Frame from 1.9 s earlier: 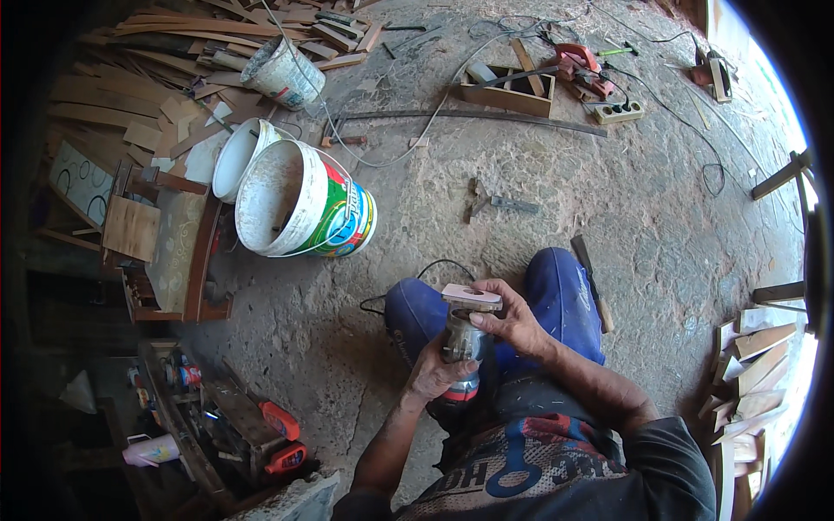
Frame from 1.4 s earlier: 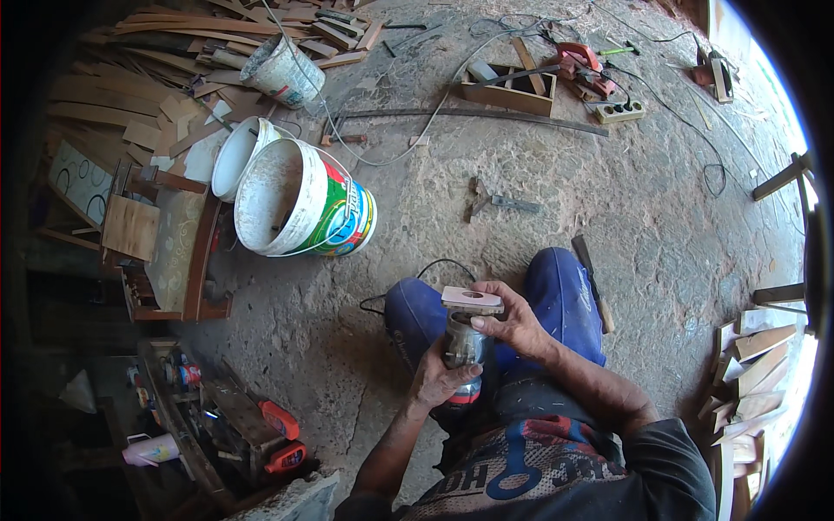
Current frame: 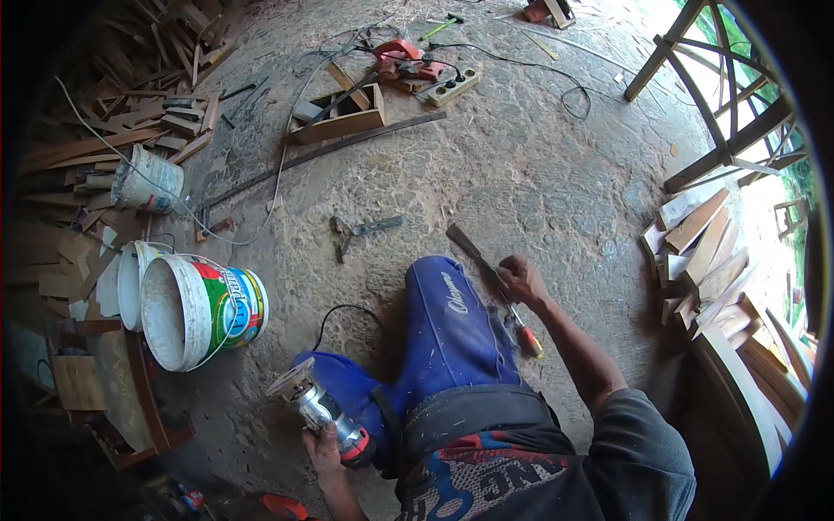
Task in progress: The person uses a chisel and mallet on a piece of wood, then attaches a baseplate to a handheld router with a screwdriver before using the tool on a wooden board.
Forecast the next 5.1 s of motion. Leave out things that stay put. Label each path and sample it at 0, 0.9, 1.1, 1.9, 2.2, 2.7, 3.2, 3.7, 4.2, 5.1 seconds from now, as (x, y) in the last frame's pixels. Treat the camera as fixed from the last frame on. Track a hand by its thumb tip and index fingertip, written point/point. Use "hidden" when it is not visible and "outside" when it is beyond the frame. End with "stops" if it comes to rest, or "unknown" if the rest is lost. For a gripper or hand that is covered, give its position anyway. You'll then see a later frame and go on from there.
screwdriver with red and yellow handle: (523, 330) (531, 296) (432, 347) (398, 395) (399, 391) (396, 391) (395, 390) (401, 386) (402, 399) (399, 402)
left hand: (330, 424)/(321, 414) (325, 422)/(317, 408) (329, 427)/(322, 407) (334, 435)/(336, 415) (334, 435)/(338, 417) (332, 434)/(341, 417) (333, 431)/(337, 416) (337, 429)/(331, 409) (338, 431)/(326, 411) (347, 411)/(314, 396)
right hand: (494, 278)/(499, 267) (540, 321)/(542, 314) (469, 367)/(450, 346) (430, 404)/(411, 388) (425, 396)/(416, 385) (421, 397)/(414, 384) (421, 393)/(413, 370) (418, 383)/(421, 361) (423, 406)/(422, 387) (416, 415)/(394, 398)

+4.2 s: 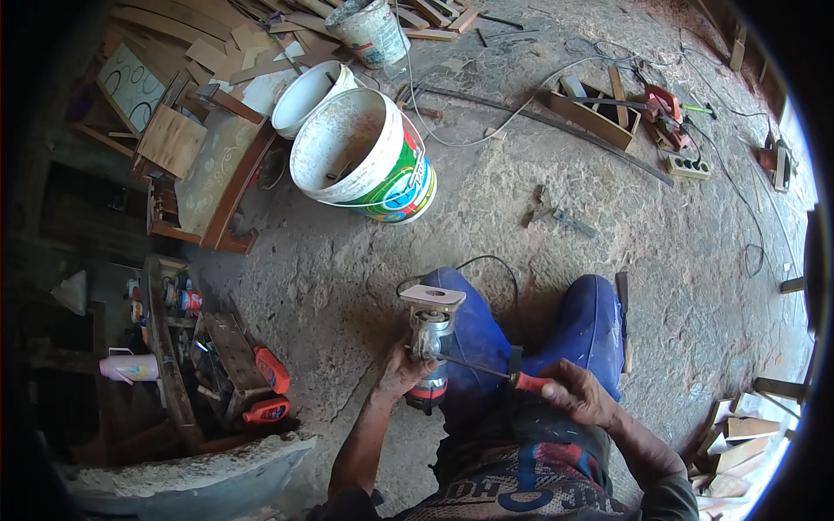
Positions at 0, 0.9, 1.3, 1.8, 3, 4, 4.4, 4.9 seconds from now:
silver and red handheld router: (430, 344) (438, 329) (440, 326) (439, 328) (450, 318) (450, 317) (439, 326) (431, 342)
screwdriver with red and yellow handle: (509, 378) (504, 377) (504, 367) (499, 371) (508, 358) (503, 357) (602, 296) (628, 324)
left hand: (436, 362)/(433, 336) (453, 351)/(429, 314) (453, 349)/(425, 296) (451, 348)/(437, 301) (460, 339)/(443, 289) (460, 336)/(444, 288) (453, 346)/(415, 289) (445, 358)/(428, 329)
right hand: (540, 399)/(544, 383) (525, 401)/(513, 372) (524, 401)/(505, 365) (512, 386)/(497, 369) (516, 374)/(503, 357) (515, 369)/(502, 361) (601, 312)/(605, 304) (627, 318)/(636, 313)

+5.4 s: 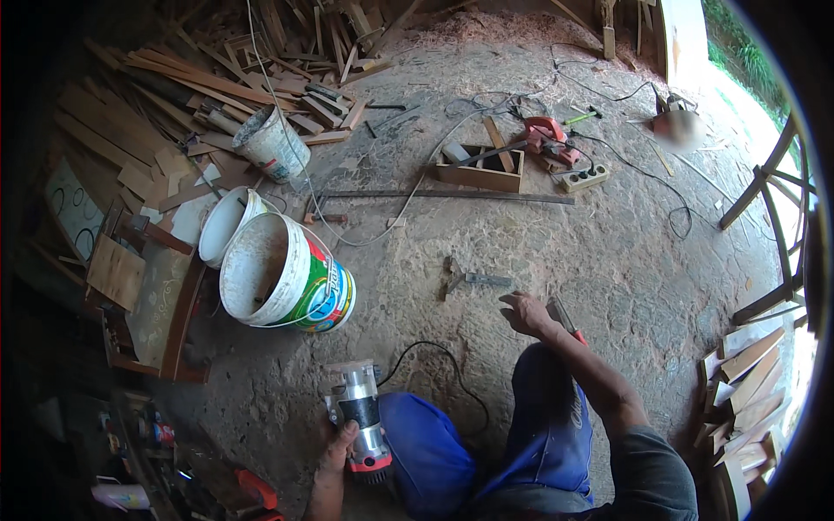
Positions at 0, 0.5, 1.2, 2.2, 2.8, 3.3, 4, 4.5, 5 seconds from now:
silver and red handheld router: (361, 417) (386, 419) (605, 284) (696, 310) hidden hidden hidden hidden outside
Y-shaped metal router edge guide: (469, 277) (469, 277) (469, 277) (318, 218) hidden hidden hidden hidden hidden
left hand: (354, 428)/(362, 413) (363, 405)/(391, 396) (495, 296)/(491, 283) (333, 294)/(339, 296) unknown
right hand: (503, 316)/(498, 297) (404, 409)/(371, 415) (592, 310)/(622, 270) (679, 411)/(653, 321) unknown

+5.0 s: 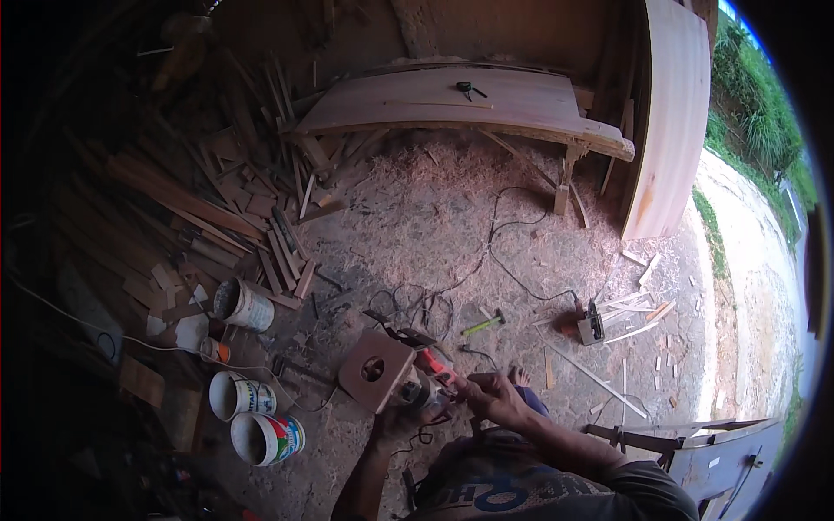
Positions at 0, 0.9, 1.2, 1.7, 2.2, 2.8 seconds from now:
silver and red handheld router: (407, 383) (417, 186) (396, 146) (394, 118) (389, 100) (387, 97)
Y-shaped metal router edge guide: (427, 349) (463, 129) (453, 102) (414, 73) (402, 67) (406, 69)
left hand: (424, 381)/(413, 360) (443, 191)/(427, 185) (414, 150)/(397, 147) (408, 120)/(385, 122) (400, 99)/(384, 105) (394, 99)/(381, 101)
right hand: (459, 381)/(459, 404) (460, 133)/(458, 141) (447, 117)/(446, 114) (420, 83)/(418, 80) (409, 75)/(406, 74) (411, 76)/(409, 76)

